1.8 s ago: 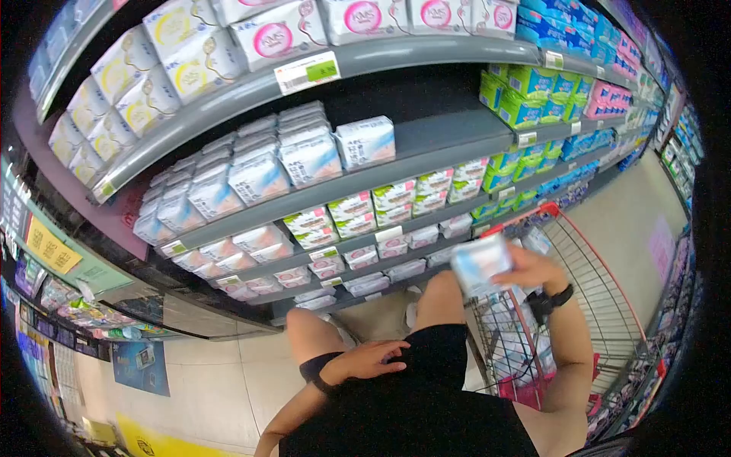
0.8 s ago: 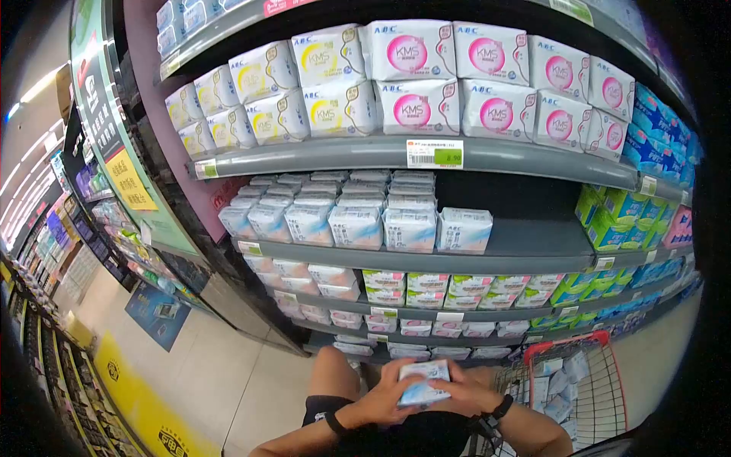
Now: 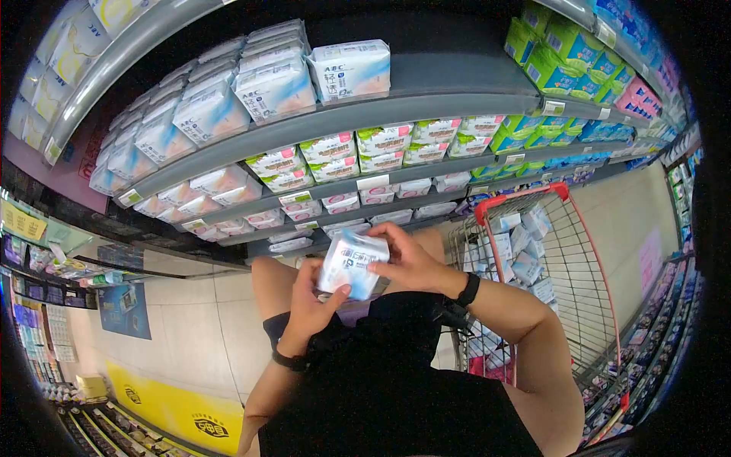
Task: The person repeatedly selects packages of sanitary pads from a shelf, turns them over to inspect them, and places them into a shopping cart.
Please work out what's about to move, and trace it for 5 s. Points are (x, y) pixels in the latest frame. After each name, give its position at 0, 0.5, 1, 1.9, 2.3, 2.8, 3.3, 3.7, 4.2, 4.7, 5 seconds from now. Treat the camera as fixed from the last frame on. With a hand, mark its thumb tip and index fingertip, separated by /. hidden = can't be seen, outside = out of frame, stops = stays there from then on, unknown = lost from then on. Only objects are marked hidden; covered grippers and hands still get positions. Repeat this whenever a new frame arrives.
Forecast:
white and blue sanitary pad pack: (353, 265) (357, 259) (485, 57) (348, 38) stops
white and blue sanitary pad pack: hidden hidden hidden hidden hidden hidden (538, 252) (533, 222) (532, 237) (352, 289) (353, 301)
left hand: (345, 283)/(334, 268) (351, 298)/(348, 282) (319, 307)/(317, 297) (299, 315)/(297, 304) (293, 309)/(292, 303) (337, 311)/(335, 301) (353, 306)/(352, 296) (323, 307)/(320, 295) (349, 319)/(348, 304) (335, 308)/(325, 274) (328, 301)/(335, 287)
right hand: (367, 268)/(366, 232) (371, 264)/(361, 231) (505, 68)/(510, 49) (375, 11)/(359, 30) (431, 24)/(422, 9) (587, 214)/(582, 210) (549, 249)/(548, 247) (537, 224)/(538, 219) (557, 236)/(545, 231) (378, 265)/(352, 274) (370, 279)/(347, 298)

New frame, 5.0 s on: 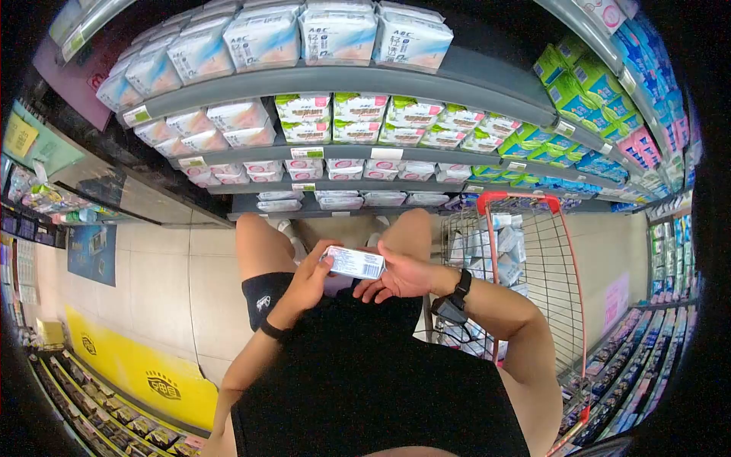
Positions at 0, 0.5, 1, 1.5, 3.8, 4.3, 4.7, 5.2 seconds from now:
white and blue sanitary pad pack: (354, 263) (369, 239) (388, 245) (515, 48) (405, 2) stops
left hand: (333, 257)/(340, 245) (366, 247)/(343, 207) (351, 259)/(349, 225) (319, 257)/(321, 241) (338, 262)/(339, 250) (336, 271)/(338, 257) (336, 274)/(336, 260) (338, 282)/(339, 267)
right hand: (378, 241)/(350, 258) (381, 269)/(378, 224) (399, 248)/(400, 228) (528, 63)/(537, 52) (510, 298)/(512, 295) (475, 320)/(480, 321) stops

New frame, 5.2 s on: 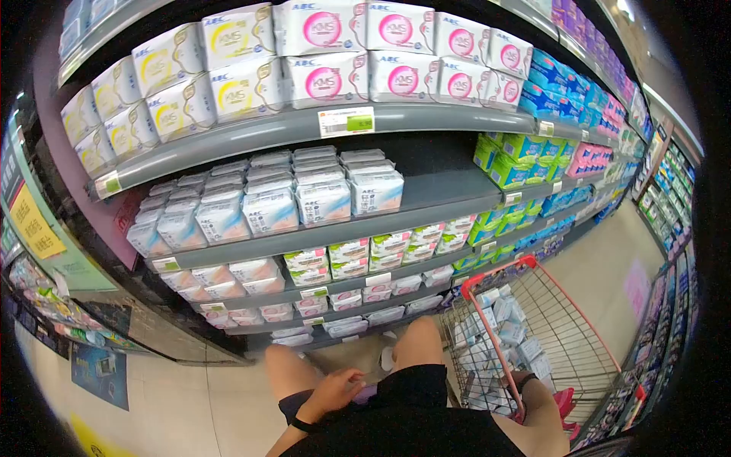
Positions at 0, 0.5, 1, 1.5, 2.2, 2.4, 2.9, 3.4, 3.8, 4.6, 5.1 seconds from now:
white and blue sanitary pad pack: hidden (514, 362) (508, 300) (367, 383) (372, 356) (370, 363) (360, 345) (365, 348) (371, 350) (367, 346) (398, 306)
left hand: (364, 385)/(362, 375) (362, 385)/(359, 376) (370, 383)/(368, 371) (351, 387)/(360, 378) (381, 371)/(357, 336) (348, 358)/(350, 342) (365, 362)/(336, 332) (360, 360)/(345, 342) (358, 365)/(357, 348) (365, 363)/(361, 351) (376, 384)/(376, 369)
right hand: (501, 386)/(508, 382) (503, 382)/(509, 373) (522, 297)/(510, 284) (379, 388)/(368, 364) (377, 365)/(370, 345) (386, 370)/(376, 350) (383, 346)/(373, 334) (379, 358)/(370, 334) (386, 343)/(372, 327) (378, 357)/(368, 340) (413, 314)/(409, 288)

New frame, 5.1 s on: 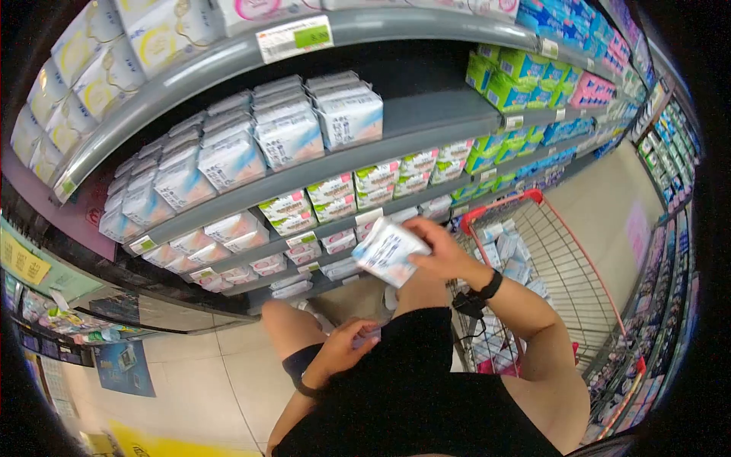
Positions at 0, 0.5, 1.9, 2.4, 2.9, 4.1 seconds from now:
white and blue sanitary pad pack: (391, 251) (428, 74) (326, 72) (323, 73) (326, 71) hidden
left hand: (375, 341)/(374, 323) (363, 353)/(363, 335) (336, 350)/(329, 331) (344, 350)/(338, 330) (344, 355)/(339, 337) (365, 355)/(364, 337)
right hand: (409, 259)/(402, 229) (439, 81)/(443, 60) (333, 61)/(332, 60) (331, 70)/(340, 66) (500, 116)/(490, 123) (515, 349)/(528, 346)

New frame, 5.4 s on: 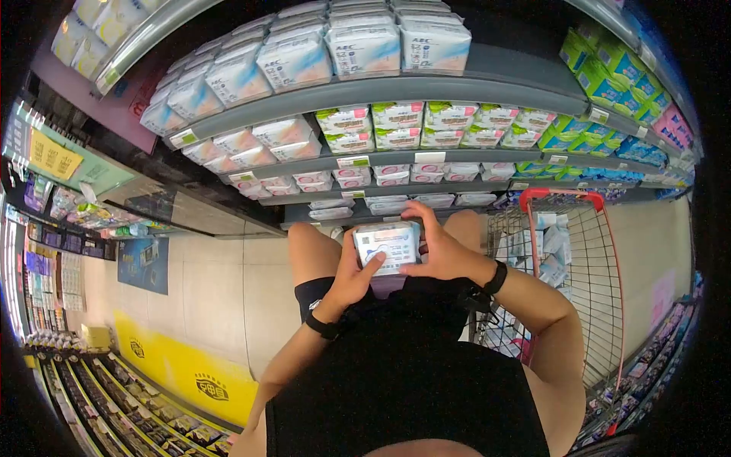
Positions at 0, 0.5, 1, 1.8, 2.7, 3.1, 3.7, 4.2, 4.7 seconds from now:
white and blue sanitary pad pack: (386, 247) (404, 245) (405, 230) (390, 242) (407, 249) (406, 254) (408, 254) (405, 256) (402, 262)
left hand: (384, 256)/(368, 229) (397, 258)/(387, 248) (387, 257)/(373, 226) (400, 266)/(377, 238) (379, 247)/(376, 244) (378, 255)/(373, 255) (393, 263)/(386, 251) (382, 257)/(374, 255) (379, 257)/(373, 256)
right hand: (405, 271)/(407, 205) (418, 240)/(405, 222) (417, 236)/(414, 198) (413, 236)/(403, 216) (415, 247)/(406, 228) (416, 254)/(405, 235) (416, 254)/(406, 235) (415, 254)/(400, 226) (411, 251)/(399, 240)

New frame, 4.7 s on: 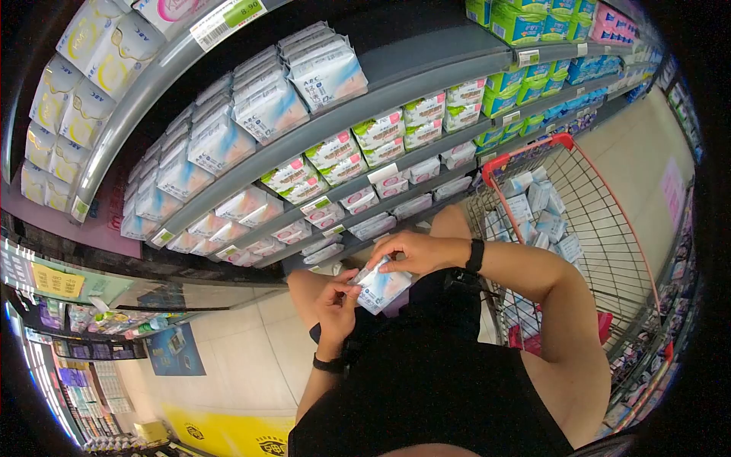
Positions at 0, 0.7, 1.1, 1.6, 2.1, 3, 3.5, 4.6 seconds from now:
white and blue sanitary pad pack: (382, 284) (390, 298) (370, 277) (382, 273) (429, 54) (386, 60) (392, 55) (392, 55)
left hand: (358, 288)/(353, 288) (367, 291)/(363, 293) (373, 288)/(356, 270) (391, 286)/(368, 274) (378, 306)/(368, 292) (357, 306)/(353, 299) (361, 310)/(358, 304) (377, 299)/(376, 293)
right hand: (384, 273)/(370, 266) (392, 292)/(380, 279) (381, 270)/(369, 258) (374, 284)/(366, 260) (418, 53)/(437, 10) (382, 35)/(383, 38) (408, 29)/(400, 14) (508, 189)/(530, 171)

